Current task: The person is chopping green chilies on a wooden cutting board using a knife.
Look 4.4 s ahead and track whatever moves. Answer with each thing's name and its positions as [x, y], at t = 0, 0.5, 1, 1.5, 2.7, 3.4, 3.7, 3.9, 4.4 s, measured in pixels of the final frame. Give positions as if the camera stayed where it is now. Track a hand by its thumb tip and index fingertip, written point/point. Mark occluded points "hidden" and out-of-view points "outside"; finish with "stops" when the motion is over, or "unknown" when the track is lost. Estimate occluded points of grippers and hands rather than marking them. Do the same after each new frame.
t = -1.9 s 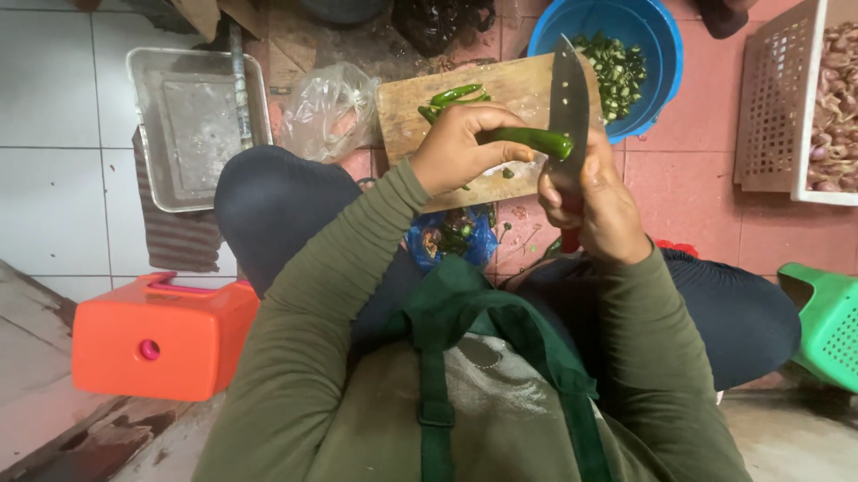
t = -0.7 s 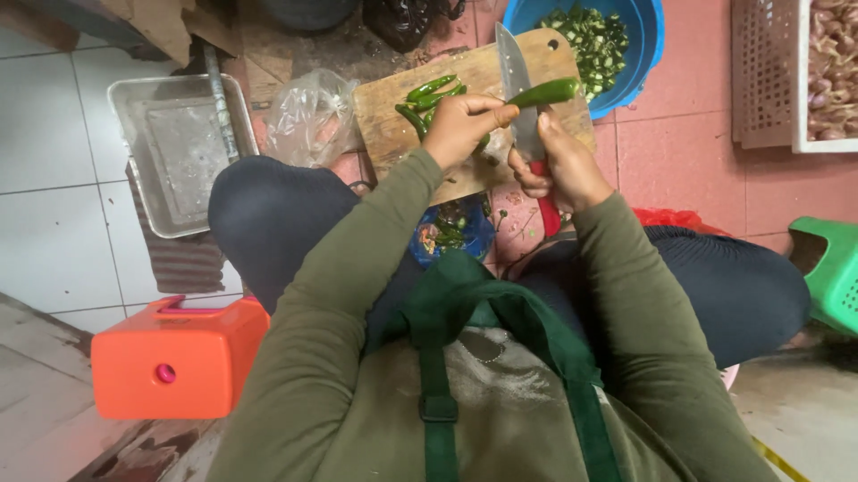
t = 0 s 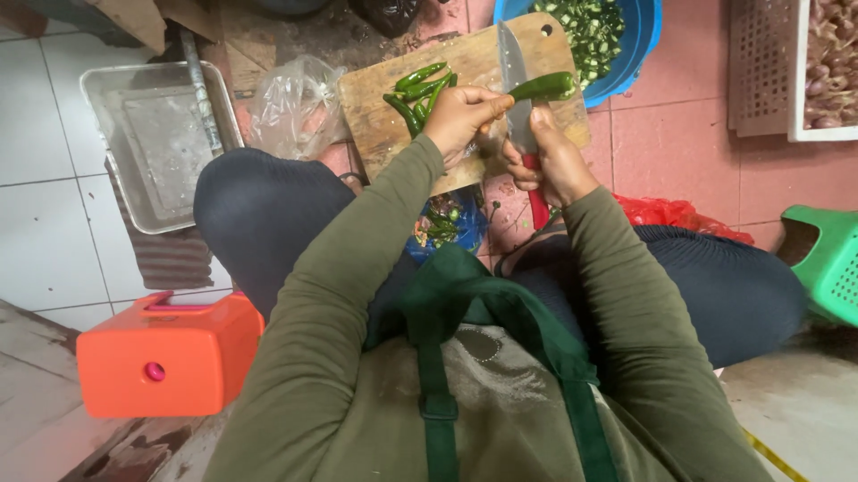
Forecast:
kitchen knife with red handle: [521, 120] [523, 118] [531, 117] [519, 123] [520, 129] stops
thick green chili: [539, 87] [544, 84] [505, 97] [509, 95] [503, 87] [507, 95] stops
left hand: [507, 104]/[508, 105] [503, 104]/[504, 102] [485, 102]/[496, 83] [495, 102]/[494, 107] [495, 107]/[491, 103] [494, 117]/[484, 109] [488, 118]/[484, 112] [484, 112]/[484, 110] [485, 108]/[485, 111]
right hand: [537, 109]/[521, 120] [537, 111]/[519, 112] [535, 147]/[539, 132] [529, 162]/[537, 149] [538, 165]/[536, 154] [530, 165]/[532, 156] [533, 177]/[532, 170] [523, 163]/[525, 154] [523, 163]/[525, 157]

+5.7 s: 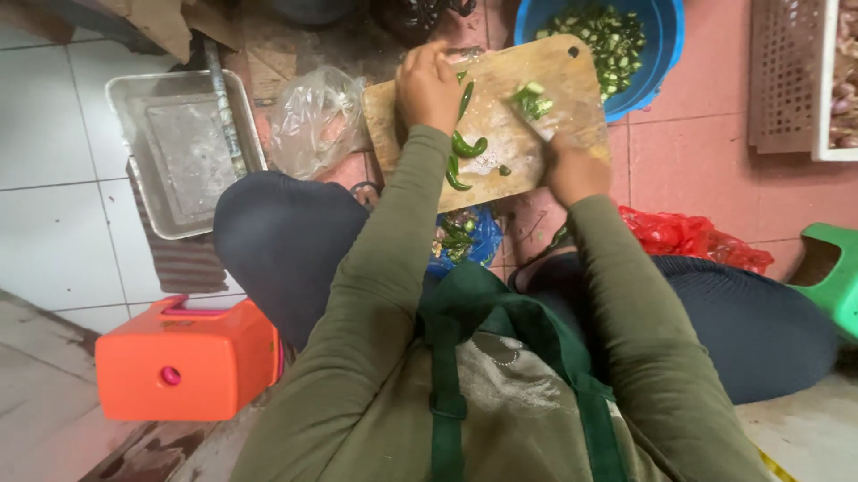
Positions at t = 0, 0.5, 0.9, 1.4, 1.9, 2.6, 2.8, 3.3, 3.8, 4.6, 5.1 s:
kitchen knife with red handle: [539, 134] [593, 73] [673, 55] [597, 64] [567, 69] [583, 76] [592, 87] [597, 99] [603, 105] [566, 125] [545, 150]
slender green chili: hidden [440, 87] outside [485, 57] [495, 83] [508, 110] [511, 112] [531, 145] [526, 147] [501, 107] [488, 122]
left hand: [440, 66]/[447, 51] [428, 102]/[419, 93] [466, 39]/[460, 5] [500, 76]/[491, 45] [516, 98]/[492, 83] [532, 127]/[516, 113] [524, 127]/[511, 114] [543, 160]/[539, 131] [537, 161]/[531, 143] [502, 126]/[491, 96] [493, 141]/[471, 111]
right hand: [553, 156]/[562, 152] [586, 108]/[600, 93] [639, 94]/[643, 77] [560, 105]/[579, 48] [577, 107]/[550, 44] [595, 106]/[549, 83] [611, 114]/[550, 120] [623, 124]/[571, 129] [570, 131]/[567, 141] [595, 150]/[544, 114] [563, 174]/[524, 116]

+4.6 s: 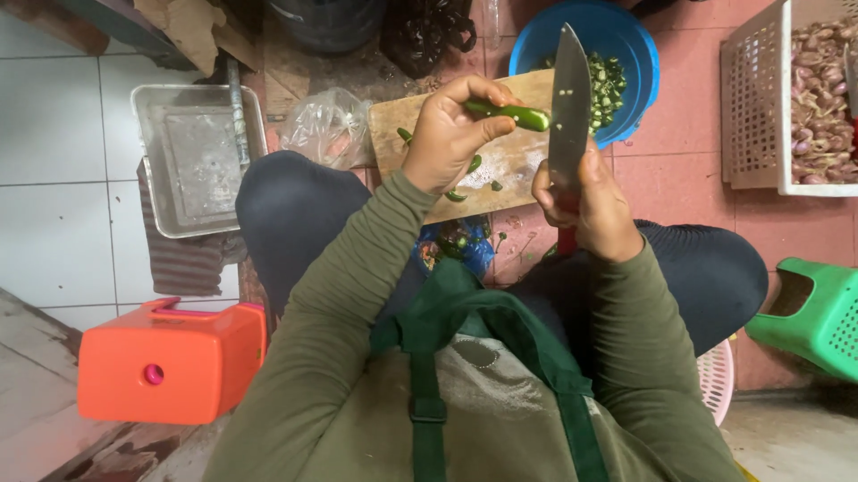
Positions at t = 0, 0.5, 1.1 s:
kitchen knife with red handle: [568, 131] [549, 150] [557, 138]
left hand: [511, 132]/[502, 105] [503, 144]/[484, 116] [502, 123]/[500, 101]
right hand: [594, 151]/[548, 124] [566, 169]/[530, 124] [579, 158]/[553, 122]

